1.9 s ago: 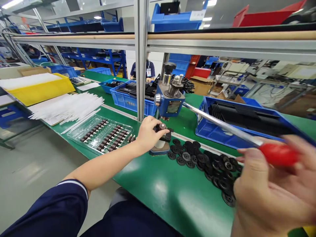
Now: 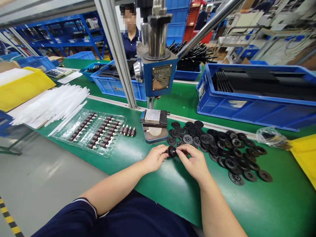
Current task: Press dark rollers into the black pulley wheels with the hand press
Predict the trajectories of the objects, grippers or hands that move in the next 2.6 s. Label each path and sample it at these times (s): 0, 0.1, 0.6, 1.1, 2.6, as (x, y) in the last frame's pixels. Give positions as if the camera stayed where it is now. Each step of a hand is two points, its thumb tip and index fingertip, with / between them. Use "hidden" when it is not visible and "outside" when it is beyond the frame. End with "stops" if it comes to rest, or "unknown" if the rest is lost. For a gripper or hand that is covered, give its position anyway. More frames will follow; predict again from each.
left hand: (168, 154)/(174, 155) (169, 154)/(175, 154) (168, 155)/(175, 153) (169, 157)/(171, 152) (171, 157)/(167, 151)

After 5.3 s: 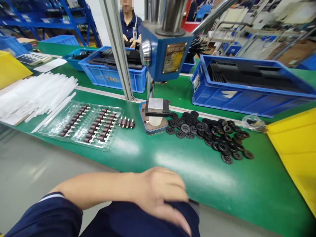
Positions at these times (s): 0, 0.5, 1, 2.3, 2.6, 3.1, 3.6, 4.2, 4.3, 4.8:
dark roller with metal shaft: hidden hidden hidden hidden (126, 122) (163, 140) (167, 142) (167, 142) (166, 141) (164, 139)
flat black pulley disc: hidden hidden (203, 128) (174, 139) (176, 137) (177, 138) (176, 137) (173, 139) (172, 136) (168, 137)
left hand: (184, 236)/(184, 215) (135, 125)/(132, 119) (135, 125)/(132, 120) (135, 124)/(132, 120) (131, 126)/(127, 118) (169, 144)/(167, 138) (171, 146)/(170, 141) (171, 144)/(169, 141) (172, 146)/(169, 141) (169, 141)/(166, 138)

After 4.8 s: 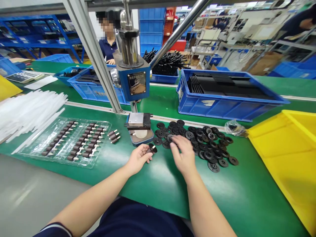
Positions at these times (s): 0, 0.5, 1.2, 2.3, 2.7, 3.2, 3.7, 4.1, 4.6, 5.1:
flat black pulley disc: (153, 148) (151, 146) (150, 148) (149, 148) (149, 149) (150, 150) (151, 155) stops
black pulley wheel: hidden (195, 142) (163, 150) (162, 153) (161, 154) (162, 152) (155, 153) (153, 156) stops
right hand: (173, 146)/(171, 139) (194, 142)/(195, 140) (167, 146)/(165, 146) (158, 155)/(162, 147) (160, 156)/(159, 147) (159, 154)/(162, 147) (154, 157)/(157, 147) (152, 160)/(154, 152) (149, 160)/(154, 153) (149, 160)/(153, 153)

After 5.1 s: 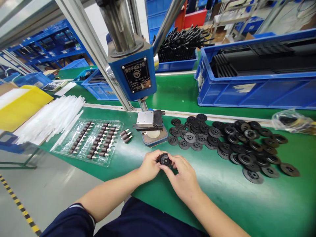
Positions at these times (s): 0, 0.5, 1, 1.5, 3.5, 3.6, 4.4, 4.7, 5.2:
dark roller with metal shaft: hidden hidden hidden (163, 155) (133, 118) (153, 141) hidden hidden hidden
flat black pulley disc: (164, 159) (164, 158) (166, 156) (169, 154) (141, 124) (164, 150) (176, 156) (170, 155) (164, 153)
black pulley wheel: (166, 161) (166, 160) (168, 157) (174, 152) hidden hidden (182, 164) (185, 156) (184, 156)
left hand: (167, 163)/(168, 157) (166, 163)/(167, 158) (166, 162)/(167, 155) (171, 160)/(165, 153) (146, 121)/(149, 116) (163, 148)/(166, 135) (181, 162)/(180, 160) (179, 159)/(173, 160) (176, 157)/(166, 157)
right hand: (163, 165)/(167, 157) (162, 164)/(166, 156) (165, 162)/(168, 154) (181, 144)/(178, 153) (205, 130)/(199, 121) (185, 148)/(174, 141) (181, 149)/(179, 147) (182, 156)/(184, 152) (181, 160)/(185, 151)

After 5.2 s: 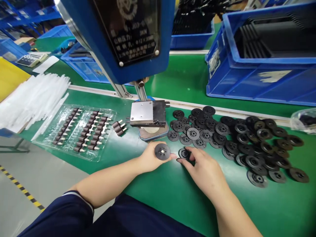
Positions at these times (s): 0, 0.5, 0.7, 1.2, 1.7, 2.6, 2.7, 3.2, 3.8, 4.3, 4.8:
flat black pulley disc: (162, 152) (166, 156) (166, 157) (168, 161) (167, 162) (166, 161) (167, 162) (166, 162) (166, 163) (167, 161) (165, 161)
black pulley wheel: (184, 154) (186, 155) (175, 163) (171, 164) (171, 165) (170, 164) (170, 165) (169, 165) (169, 166) (170, 165) (166, 163)
left hand: (177, 158)/(165, 156) (178, 161)/(166, 160) (176, 165)/(166, 162) (180, 169)/(168, 165) (179, 168)/(168, 165) (180, 171)/(166, 165) (179, 171)/(166, 166) (174, 180)/(167, 166) (175, 180)/(168, 167) (180, 174)/(167, 165) (180, 176)/(170, 163)
right hand: (181, 158)/(186, 148) (182, 159)/(188, 147) (172, 168)/(177, 154) (168, 170)/(174, 159) (167, 169)/(173, 161) (166, 169)/(172, 160) (166, 170)/(172, 160) (166, 171)/(172, 159) (164, 172)/(171, 161) (166, 170)/(173, 158) (165, 173)/(172, 159)

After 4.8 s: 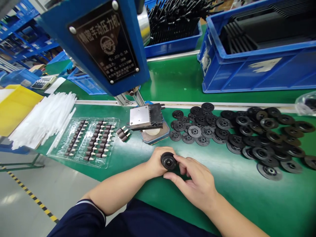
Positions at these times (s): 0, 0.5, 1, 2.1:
flat black pulley disc: (168, 161) (168, 160) (169, 160) (151, 161)
black pulley wheel: (169, 163) (170, 162) (171, 161) (183, 139)
left hand: (183, 173)/(173, 163) (178, 178)/(173, 163) (181, 175)/(172, 164) (154, 162)/(153, 146)
right hand: (169, 172)/(174, 157) (171, 169)/(173, 156) (173, 168)/(174, 155) (186, 140)/(186, 140)

